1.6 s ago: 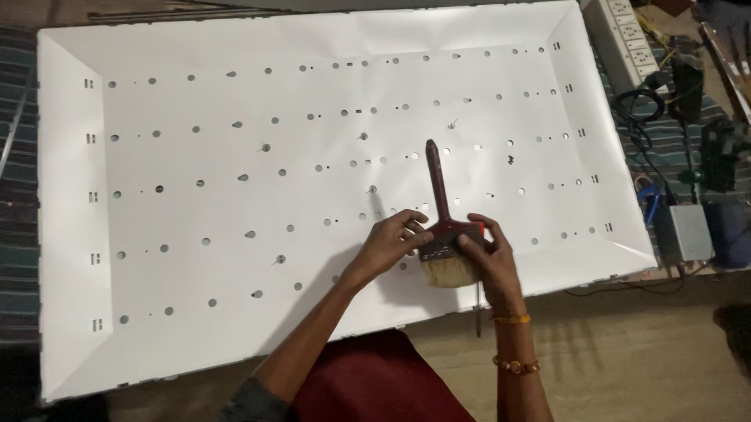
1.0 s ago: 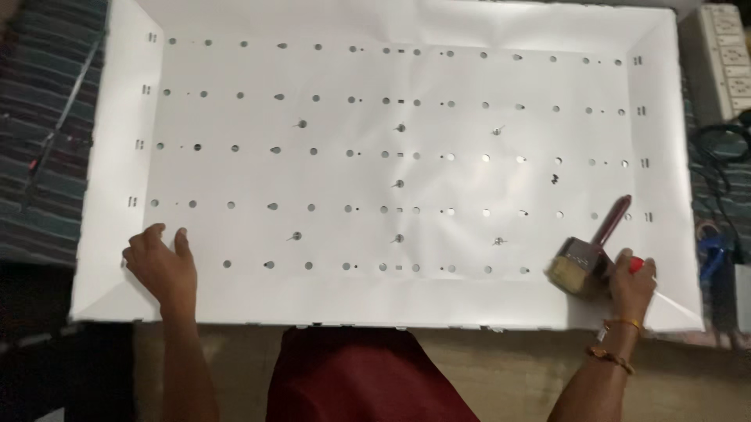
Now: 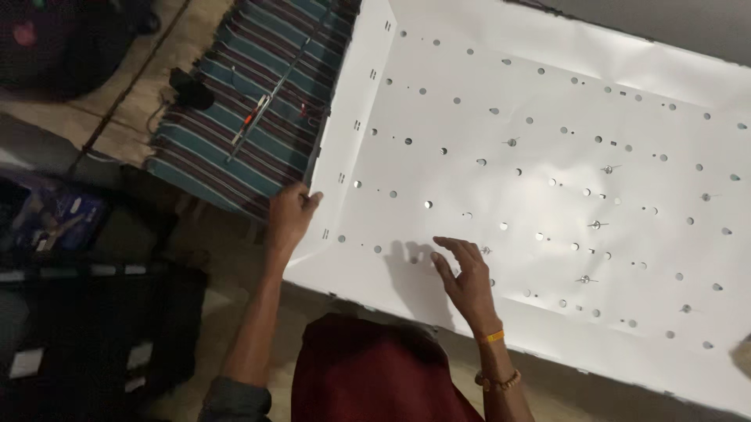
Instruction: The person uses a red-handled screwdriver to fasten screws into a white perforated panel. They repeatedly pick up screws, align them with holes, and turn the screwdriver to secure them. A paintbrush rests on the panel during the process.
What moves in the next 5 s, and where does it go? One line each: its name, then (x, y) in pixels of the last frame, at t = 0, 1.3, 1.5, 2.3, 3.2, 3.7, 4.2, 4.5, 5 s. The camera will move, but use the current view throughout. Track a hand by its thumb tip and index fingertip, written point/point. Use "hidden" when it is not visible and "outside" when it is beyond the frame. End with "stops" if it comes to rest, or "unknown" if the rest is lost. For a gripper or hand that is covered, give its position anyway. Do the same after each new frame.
white perforated reflector sheet: (596, 199) (576, 196) (576, 194) (579, 204) (593, 212) (606, 227) (645, 243) (648, 236) (648, 235)
thin red and black wires: (310, 113) (310, 113) (310, 113) hidden (366, 110) (383, 121) (389, 121) (396, 109) (399, 110)
left hand: (323, 197)/(308, 202) (375, 156)/(365, 160) (382, 101)/(370, 103) (374, 85)/(384, 90) (419, 99)/(415, 109) (423, 171)/(430, 169) (432, 170)/(430, 165) (432, 155)/(427, 146) (430, 144)/(433, 122)
right hand: (432, 253)/(435, 238) (375, 223)/(380, 214) (365, 216)/(370, 208) (366, 234)/(378, 226) (523, 265)/(532, 256) (597, 297)/(602, 298) (682, 341)/(691, 331) (689, 329)/(697, 316) (675, 320)/(685, 311)

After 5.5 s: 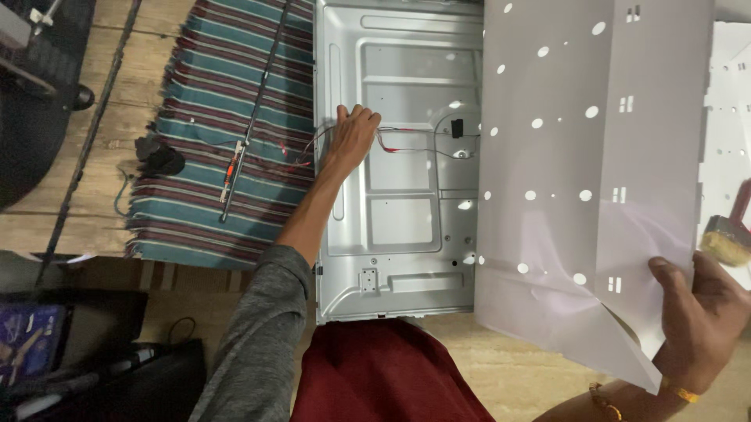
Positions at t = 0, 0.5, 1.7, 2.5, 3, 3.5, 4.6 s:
white perforated reflector sheet: (601, 176) (594, 178) (611, 156) (568, 151) (569, 155) (559, 159) (554, 162)
thin red and black wires: (352, 127) (360, 125) (337, 116) hidden hidden hidden (290, 146)
left hand: (372, 126)/(376, 124) (421, 153)/(421, 132) (385, 135)/(387, 130) (364, 159)/(359, 146) (348, 136)/(347, 128) (328, 100)/(337, 98) (420, 161)/(407, 129)
right hand: (660, 266)/(665, 253) (651, 269)/(659, 256) (440, 263)/(438, 238) (449, 147)/(466, 127) (452, 160)/(471, 133) (449, 163)/(469, 136) (419, 164)/(440, 134)

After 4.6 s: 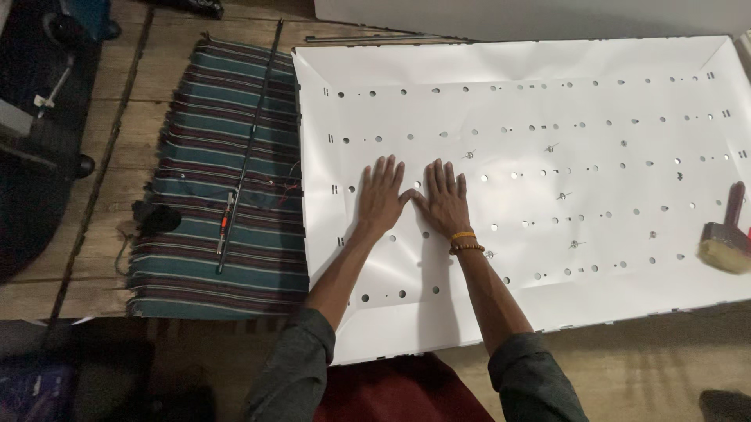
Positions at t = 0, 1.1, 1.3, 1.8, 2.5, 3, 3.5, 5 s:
white perforated reflector sheet: (543, 181) (539, 178) (539, 180) (541, 175) (511, 182) stops
left hand: (415, 190)/(400, 162) (326, 86)/(307, 88) (327, 80)/(316, 73) (313, 77)/(304, 81) (306, 229)/(302, 222) (444, 276)/(441, 270) (604, 246)/(596, 242) (633, 213)/(633, 216)
right hand: (415, 193)/(432, 165) (413, 185)/(432, 158) (413, 184)/(432, 157) (415, 183)/(435, 156) (414, 193)/(433, 166) (497, 241)/(498, 227) (749, 268)/outside (735, 232)/(731, 227)

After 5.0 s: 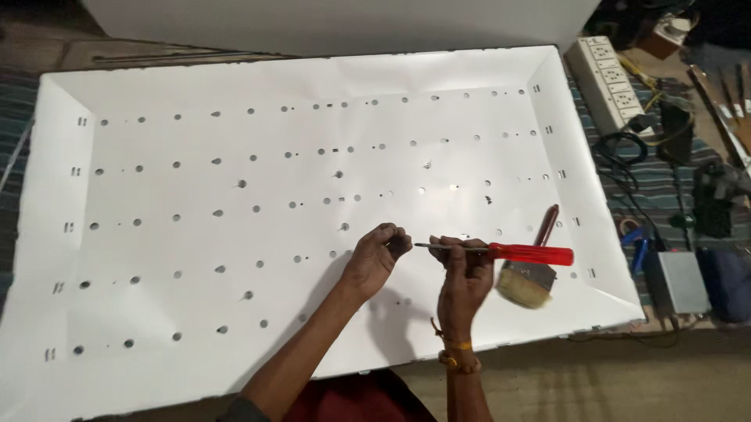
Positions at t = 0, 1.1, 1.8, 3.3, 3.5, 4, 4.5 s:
red-handled screwdriver: (502, 251) (58, 409) outside outside outside outside outside
small dark screw: (414, 244) (168, 345) (109, 356) (49, 356) stops
left hand: (388, 230)/(390, 232) (156, 345)/(171, 350) (77, 340)/(57, 321) outside outside outside (31, 367)/(57, 358)
right hand: (456, 247)/(456, 241) (163, 351)/(169, 340) (125, 349)/(130, 341) (50, 345)/(51, 338) (58, 333)/(63, 333) (61, 331)/(69, 326) (36, 340)/(44, 341)

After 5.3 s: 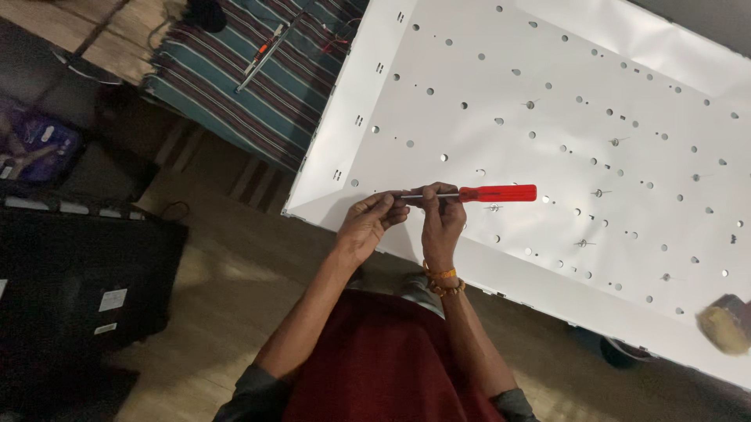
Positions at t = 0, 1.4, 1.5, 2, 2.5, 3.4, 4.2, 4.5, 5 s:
red-handled screwdriver: (469, 195) (463, 204) (461, 199) (430, 176) (409, 173) (394, 185) (499, 210) (647, 298) (712, 339)
small dark screw: (397, 197) (400, 207) (397, 206) (385, 188) (374, 191) (370, 193) hidden hidden hidden
left hand: (387, 197)/(398, 195) (391, 205)/(397, 211) (388, 202)/(393, 210) (346, 192)/(364, 212) (328, 200)/(343, 219) (332, 201)/(348, 218) (416, 191)/(413, 205) (569, 226)/(559, 225) (709, 229)/(712, 223)
right hand: (430, 188)/(424, 191) (417, 201)/(415, 193) (417, 204)/(414, 192) (399, 184)/(398, 182) (385, 184)/(385, 182) (377, 194)/(378, 187) (457, 201)/(459, 195) (604, 268)/(606, 265) (675, 308)/(674, 304)

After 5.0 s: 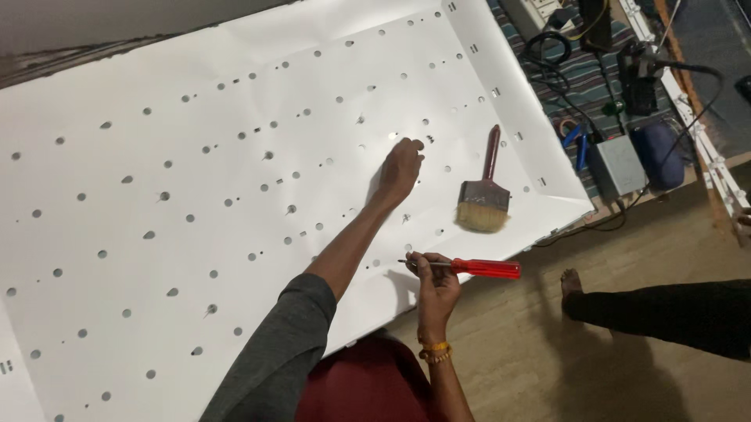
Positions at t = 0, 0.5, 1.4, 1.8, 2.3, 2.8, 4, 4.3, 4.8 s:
red-handled screwdriver: (462, 266) (486, 260) (186, 287) (72, 329) (47, 312) (38, 322) (36, 329) (38, 325) (306, 282)
small dark screw: hidden hidden (137, 303) (38, 359) (27, 352) (26, 351) (30, 350) (30, 356) hidden
left hand: (421, 155)/(421, 147) (428, 144)/(431, 142) (125, 311)/(134, 304) (20, 369)/(41, 359) outside outside outside/(2, 417) outside/(18, 398) (242, 242)/(241, 241)
right hand: (423, 260)/(424, 253) (447, 251)/(446, 244) (135, 307)/(139, 297) (31, 359)/(38, 350) (33, 338)/(36, 337) (23, 345)/(36, 338) (35, 344)/(29, 340) (36, 347)/(30, 342) (263, 282)/(269, 272)

